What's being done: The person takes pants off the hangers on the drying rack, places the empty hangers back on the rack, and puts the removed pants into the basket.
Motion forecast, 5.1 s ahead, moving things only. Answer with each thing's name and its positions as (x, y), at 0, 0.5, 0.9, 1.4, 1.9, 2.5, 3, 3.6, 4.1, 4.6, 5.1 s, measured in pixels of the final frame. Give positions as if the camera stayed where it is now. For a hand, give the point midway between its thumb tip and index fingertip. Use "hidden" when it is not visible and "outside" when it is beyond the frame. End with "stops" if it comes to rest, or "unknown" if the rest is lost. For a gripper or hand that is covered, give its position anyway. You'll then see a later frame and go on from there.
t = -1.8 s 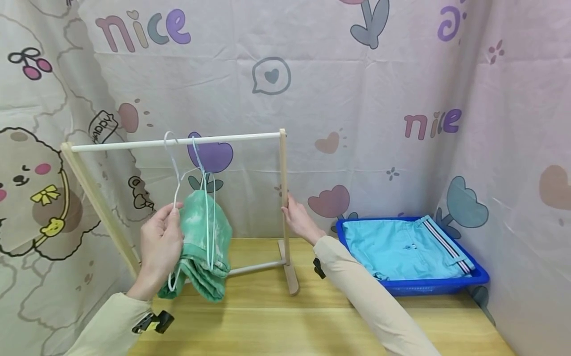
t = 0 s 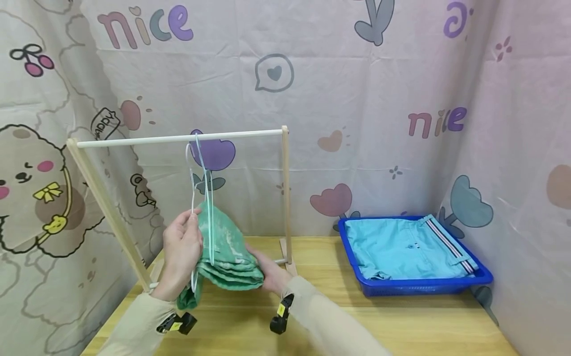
green tie-dye pants: (223, 253) (231, 250) (232, 253) (233, 246) (236, 239) (246, 235) (247, 228) (256, 222) (276, 215) (304, 223) (330, 236)
white wire hanger: (194, 208) (193, 211) (197, 219) (195, 225) (198, 237) (205, 255) (209, 258) (209, 267) (204, 263) (203, 257) (200, 254)
left hand: (190, 211) (189, 217) (190, 222) (188, 225) (189, 218) (193, 232) (196, 240) (196, 251) (188, 245) (184, 240) (180, 240)
right hand: (234, 257) (242, 250) (240, 248) (242, 237) (244, 227) (253, 219) (253, 210) (259, 203) (273, 198) (306, 199) (325, 194)

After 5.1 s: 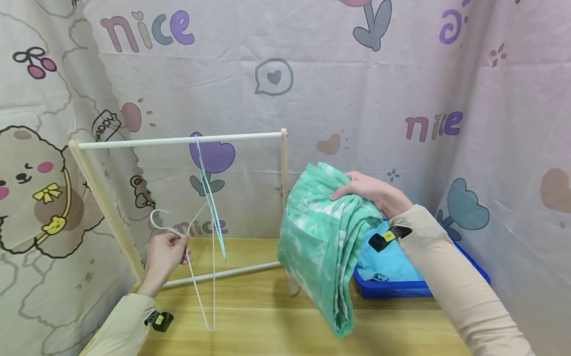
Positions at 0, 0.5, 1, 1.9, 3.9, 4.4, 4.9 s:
green tie-dye pants: (328, 237) (340, 218) (357, 200) (377, 209) hidden hidden hidden
right hand: (323, 195) (345, 180) (365, 167) (392, 180) unknown

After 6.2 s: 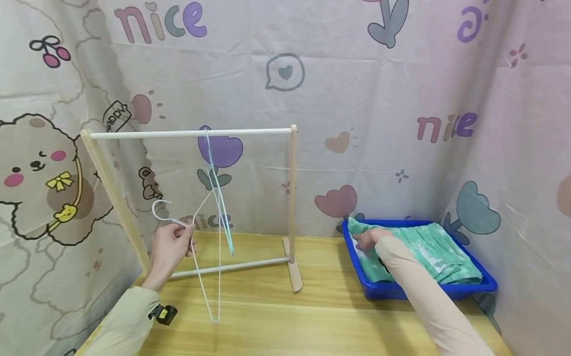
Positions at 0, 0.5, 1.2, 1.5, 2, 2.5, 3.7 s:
white wire hanger: (205, 244) (204, 237) (194, 225) (190, 219) (185, 211) (172, 190) (155, 195)
left hand: (184, 230) (185, 224) (173, 212) (168, 204) (162, 194) (149, 174) (141, 176)
right hand: (350, 245) (350, 244) (325, 233) (297, 222) (286, 205) stops

